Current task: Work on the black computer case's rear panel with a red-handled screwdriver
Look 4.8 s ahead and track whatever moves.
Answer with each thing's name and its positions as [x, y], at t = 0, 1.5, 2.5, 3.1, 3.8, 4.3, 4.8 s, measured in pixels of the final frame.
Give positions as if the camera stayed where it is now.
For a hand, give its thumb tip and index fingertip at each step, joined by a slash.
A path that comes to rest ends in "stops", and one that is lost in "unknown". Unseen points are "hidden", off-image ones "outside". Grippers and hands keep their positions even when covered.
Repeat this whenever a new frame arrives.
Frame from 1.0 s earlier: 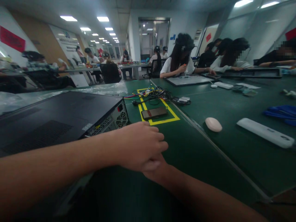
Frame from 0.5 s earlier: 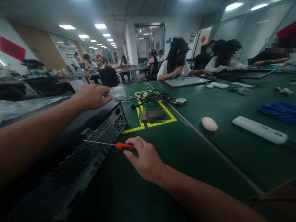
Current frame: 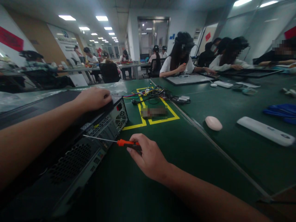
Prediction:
right hand: [129, 148]/[128, 144] [126, 148]/[127, 142] [127, 151]/[127, 144] [127, 150]/[127, 143] [127, 149]/[127, 143] [124, 155]/[126, 143] [127, 153]/[126, 146]

